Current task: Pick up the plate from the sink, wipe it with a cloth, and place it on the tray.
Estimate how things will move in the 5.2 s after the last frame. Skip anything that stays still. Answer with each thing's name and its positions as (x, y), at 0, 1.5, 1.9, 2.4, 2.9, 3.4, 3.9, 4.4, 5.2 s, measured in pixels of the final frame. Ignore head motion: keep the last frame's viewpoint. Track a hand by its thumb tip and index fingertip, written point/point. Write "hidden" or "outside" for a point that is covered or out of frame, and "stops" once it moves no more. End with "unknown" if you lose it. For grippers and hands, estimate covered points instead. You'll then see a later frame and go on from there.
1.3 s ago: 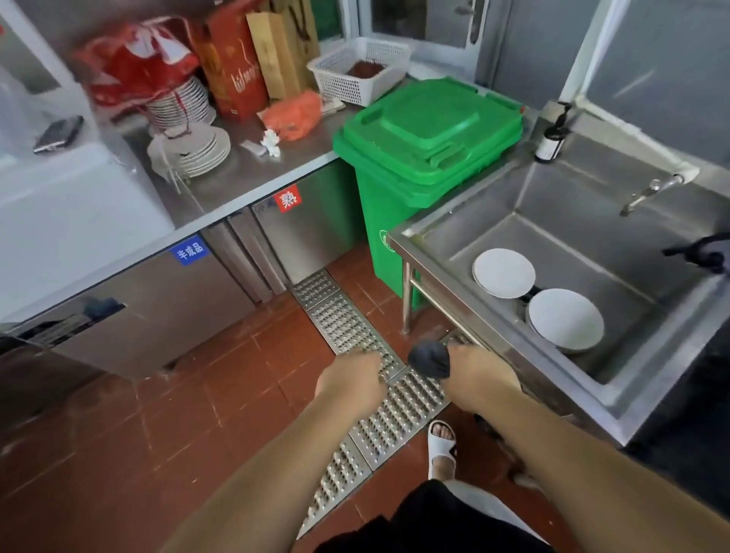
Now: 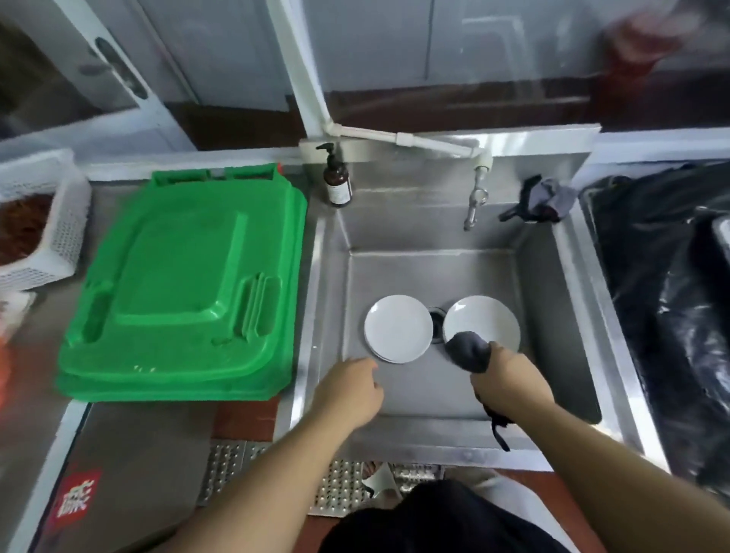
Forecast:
white round plate: (398, 327) (398, 327) (399, 326) (391, 328) (394, 326) (458, 279) (516, 257) (446, 208) (477, 228)
dark gray cloth: (471, 356) (456, 349) (456, 352) (458, 354) (451, 326) (479, 258) (480, 235) (476, 215) (489, 183)
left hand: (373, 378)/(376, 358) (377, 351)/(379, 354) (380, 351)/(380, 352) (379, 349)/(377, 340) (379, 340)/(371, 318) (457, 306)/(453, 265) (473, 297)/(490, 253) (450, 253)/(433, 191) (463, 270)/(466, 210)
right hand: (489, 370)/(487, 362) (458, 357)/(459, 356) (457, 362)/(459, 360) (458, 364)/(462, 361) (448, 332)/(452, 324) (472, 289)/(459, 250) (464, 242)/(449, 199) (466, 213)/(470, 193) (473, 173)/(489, 130)

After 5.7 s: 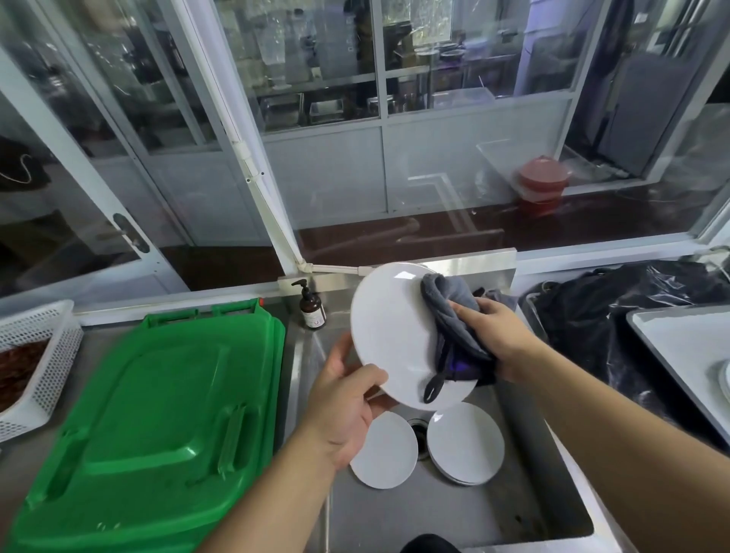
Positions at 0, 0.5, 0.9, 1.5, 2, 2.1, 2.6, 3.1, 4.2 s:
white round plate: (411, 335) (392, 325) (385, 326) (388, 335) (399, 343) (395, 340) (391, 328) (395, 337) (400, 333)
dark gray cloth: (457, 331) (439, 334) (430, 348) (432, 347) (447, 345) (444, 340) (430, 353) (440, 338) (421, 358)
left hand: (390, 381)/(381, 329) (355, 321)/(365, 340) (365, 341)/(373, 340) (343, 324)/(356, 339) (353, 325)/(361, 327) (352, 320)/(364, 327) (367, 341)/(377, 350) (352, 321)/(362, 330) (378, 339)/(396, 332)
right hand: (442, 305)/(441, 312) (431, 304)/(430, 314) (425, 323)/(424, 326) (428, 323)/(426, 334) (441, 318)/(438, 324) (438, 315)/(434, 322) (429, 330)/(424, 339) (436, 314)/(435, 322) (421, 341)/(425, 321)

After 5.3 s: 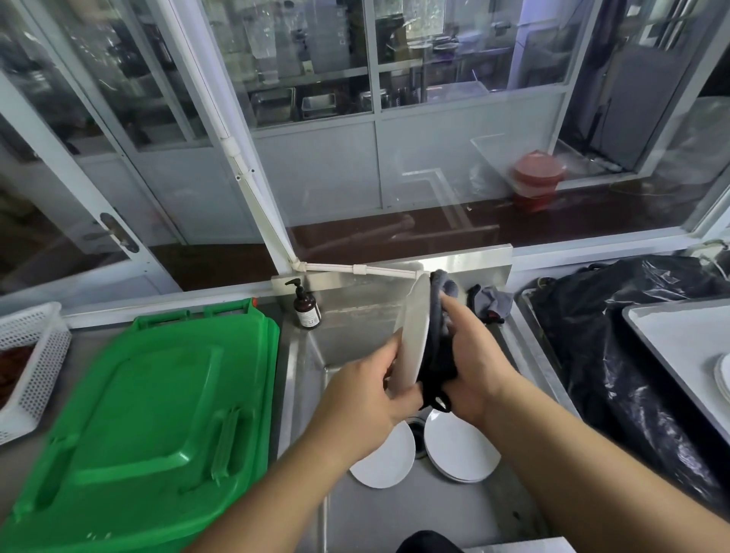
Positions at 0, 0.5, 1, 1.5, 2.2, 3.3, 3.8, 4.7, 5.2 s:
white round plate: (413, 336) (404, 346) (395, 349) (384, 346) (383, 354) (385, 339) (401, 342) (399, 344) (396, 338)
dark gray cloth: (440, 336) (445, 344) (466, 351) (459, 351) (457, 354) (445, 358) (473, 343) (470, 343) (458, 359)
left hand: (426, 384)/(425, 336) (434, 395)/(411, 326) (407, 376)/(398, 341) (330, 345)/(342, 336) (341, 353)/(350, 338) (354, 333)/(359, 320) (352, 335)/(364, 315) (359, 338)/(368, 319) (366, 343)/(369, 328)
right hand: (429, 294)/(401, 321) (428, 320)/(424, 329) (449, 330)/(426, 337) (457, 328)/(428, 327) (434, 323)/(420, 338) (437, 325)/(417, 332) (451, 315)/(431, 329) (448, 317)/(430, 330) (447, 325)/(424, 340)

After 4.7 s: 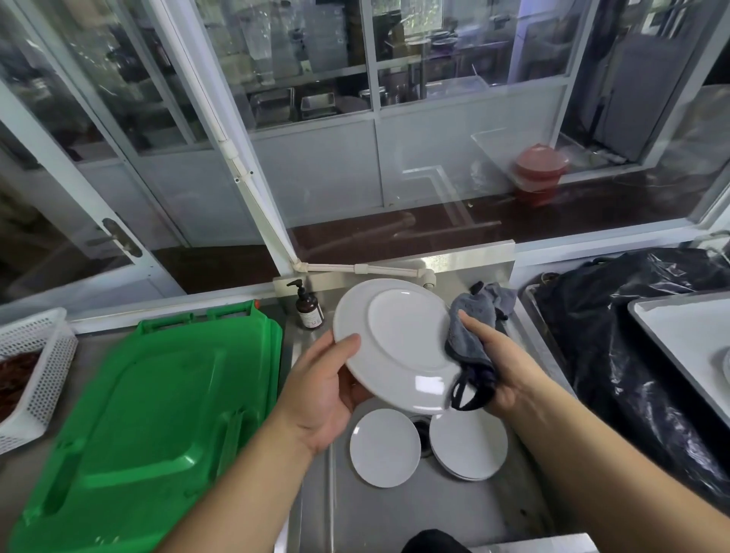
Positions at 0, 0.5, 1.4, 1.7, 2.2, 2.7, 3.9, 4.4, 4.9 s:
dark gray cloth: (471, 342) (459, 358) (455, 353) (463, 356) (457, 362) (444, 362) (392, 354) (423, 322) (428, 366)
left hand: (358, 339)/(367, 320) (366, 345)/(369, 329) (390, 362)/(391, 341) (349, 335)/(361, 325) (378, 364)/(379, 347) (388, 357)/(395, 338) (392, 367)/(404, 348) (415, 395)/(419, 399) (377, 388)/(402, 343)
right hand: (449, 316)/(431, 330) (448, 324)/(425, 339) (450, 317)/(425, 333) (445, 325)/(427, 340) (448, 328)/(432, 346) (439, 334)/(451, 340) (395, 356)/(378, 322) (415, 283)/(409, 287) (408, 334)/(409, 334)

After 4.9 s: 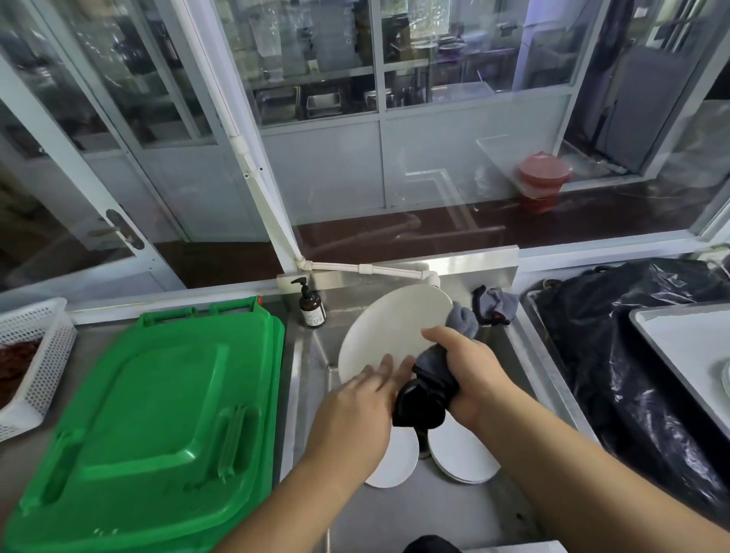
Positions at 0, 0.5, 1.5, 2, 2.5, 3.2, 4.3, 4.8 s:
white round plate: (398, 340) (394, 357) outside outside outside outside outside outside
dark gray cloth: (436, 367) (447, 405) outside hidden hidden hidden outside outside
left hand: (386, 387)/(412, 344) (329, 357)/(333, 341) outside/(717, 546) outside outside outside outside outside
right hand: (418, 334)/(418, 334) (430, 366)/(427, 363) outside unknown

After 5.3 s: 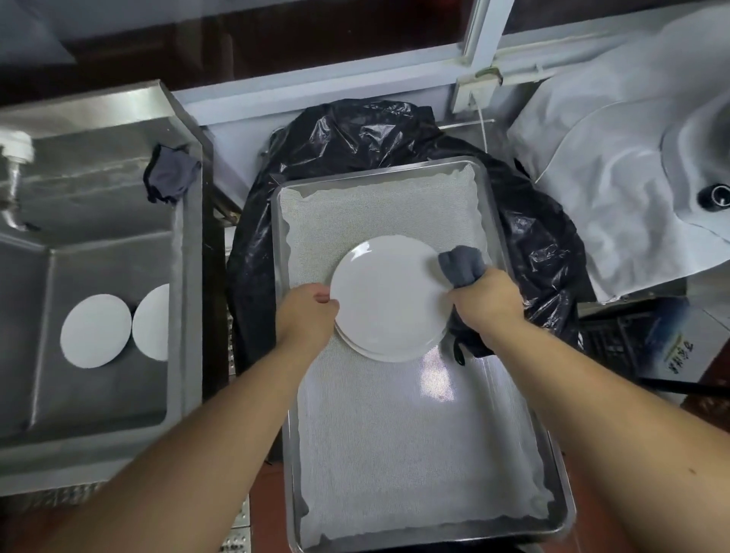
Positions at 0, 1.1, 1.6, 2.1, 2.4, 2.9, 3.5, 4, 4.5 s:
dark gray cloth: (463, 285) (490, 305) (491, 331) (379, 396) (231, 542) outside outside outside outside
left hand: (331, 297)/(333, 287) (333, 302)/(334, 296) (342, 336)/(344, 317) (277, 463)/(273, 425) outside outside outside outside outside
right hand: (463, 297)/(462, 290) (489, 308)/(494, 311) (494, 338)/(497, 342) (402, 409)/(397, 408) (259, 549)/(257, 539) outside outside outside outside

